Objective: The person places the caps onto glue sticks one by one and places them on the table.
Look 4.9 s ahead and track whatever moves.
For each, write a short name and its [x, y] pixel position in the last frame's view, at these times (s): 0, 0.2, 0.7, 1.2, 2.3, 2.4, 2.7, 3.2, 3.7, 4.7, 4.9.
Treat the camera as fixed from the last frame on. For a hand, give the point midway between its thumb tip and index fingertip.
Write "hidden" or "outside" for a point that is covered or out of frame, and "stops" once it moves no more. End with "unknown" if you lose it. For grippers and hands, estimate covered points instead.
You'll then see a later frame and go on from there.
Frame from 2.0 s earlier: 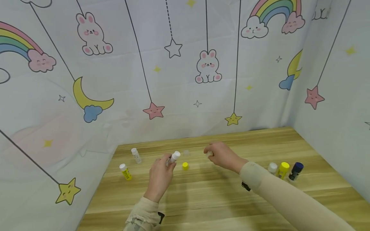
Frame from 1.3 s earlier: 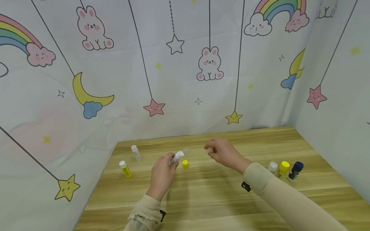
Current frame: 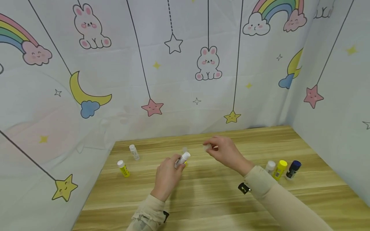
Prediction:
white glue stick: [183, 160] [184, 159] [187, 161] [189, 161] [190, 162] [190, 162] [189, 163] [191, 164] [192, 165] [204, 172] [209, 173]
clear glue cap: [207, 148] [207, 148] [203, 150] [201, 152] [197, 155] [197, 155] [197, 156] [197, 158] [197, 160] [209, 166] [213, 167]
left hand: [181, 161] [182, 161] [185, 161] [186, 163] [188, 163] [188, 163] [188, 163] [191, 165] [190, 165] [169, 154] [165, 151]
right hand: [201, 147] [200, 148] [197, 150] [195, 152] [192, 155] [192, 155] [191, 156] [191, 157] [192, 159] [204, 164] [207, 165]

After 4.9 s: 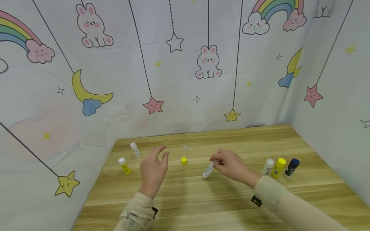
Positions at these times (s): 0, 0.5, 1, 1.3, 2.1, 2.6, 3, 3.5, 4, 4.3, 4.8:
white glue stick: [209, 171] [218, 172] [226, 172] [230, 172] [243, 170] [250, 170] [253, 171] stops
clear glue cap: [212, 164] [222, 166] [230, 165] [235, 166] hidden hidden hidden hidden hidden hidden hidden
yellow glue stick: [124, 166] [124, 166] [124, 166] [124, 166] [124, 166] [122, 163] [122, 164] [123, 165] [121, 164] [122, 162] [131, 159]
left hand: [165, 149] [151, 147] [134, 148] [128, 150] [123, 156] [122, 160] [122, 162] [125, 165] [123, 163] [124, 159] [133, 155]
right hand: [207, 163] [215, 164] [224, 164] [228, 164] [240, 163] [248, 165] [251, 166] [249, 164] [246, 159] [241, 156] [225, 153]

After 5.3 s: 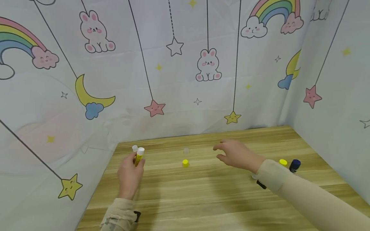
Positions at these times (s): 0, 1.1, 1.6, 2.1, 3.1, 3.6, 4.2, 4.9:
yellow glue stick: [139, 157] [149, 157] [153, 158] [155, 160] [158, 160] [159, 159] [166, 157] [174, 158]
yellow glue cap: [186, 163] [186, 163] [186, 163] [185, 163] [183, 165] [186, 161] [192, 156] [194, 154]
left hand: [140, 156] [149, 156] [153, 158] [156, 160] [158, 160] [160, 159] [166, 157] [173, 157]
right hand: [212, 154] [190, 156] [182, 158] [181, 163] [179, 164] [181, 161] [188, 156] [191, 153]

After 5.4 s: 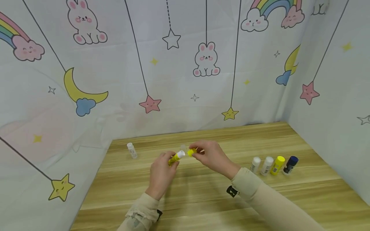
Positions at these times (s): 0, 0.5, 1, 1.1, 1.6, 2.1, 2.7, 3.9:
yellow glue stick: [176, 158] [179, 160] [181, 160] [181, 160] [181, 160] [181, 161] [183, 161] [189, 161]
left hand: [175, 158] [178, 160] [180, 160] [180, 160] [180, 160] [181, 160] [183, 161] [188, 161]

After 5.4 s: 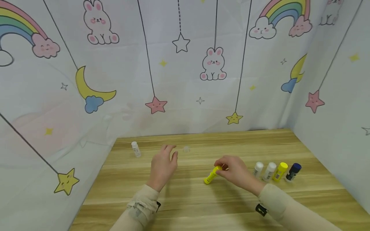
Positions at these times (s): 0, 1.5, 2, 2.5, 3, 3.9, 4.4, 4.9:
yellow glue stick: [211, 176] [238, 175] [243, 173] [244, 173] [244, 173] [246, 171] stops
yellow glue cap: [217, 169] [242, 167] [247, 166] stops
white glue stick: [136, 150] [136, 150] [136, 150] [135, 146] [135, 147] [135, 144] [140, 140] [153, 140]
left hand: [174, 148] [136, 137] [132, 139] [131, 145] [136, 148] [136, 145] [141, 141] [153, 141]
right hand: [211, 168] [235, 168] [239, 167] [241, 167] [240, 165] [222, 153] [214, 147] [205, 143]

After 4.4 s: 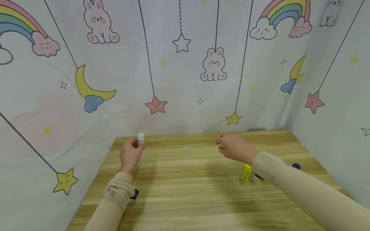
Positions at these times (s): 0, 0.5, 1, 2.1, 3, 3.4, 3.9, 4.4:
white glue stick: [140, 140] [152, 139] [161, 144] [173, 149] [171, 147] [170, 146] [175, 147] [179, 149]
clear glue cap: [186, 150] [186, 150] [186, 150] hidden [190, 145] [193, 144] [196, 146] [196, 147]
left hand: [141, 141] [153, 140] [161, 146] [173, 150] [171, 147] [170, 146] [175, 147] [178, 149]
right hand: [214, 147] [205, 143] [192, 143] [181, 150] [184, 146] [187, 145] [190, 147] [191, 147]

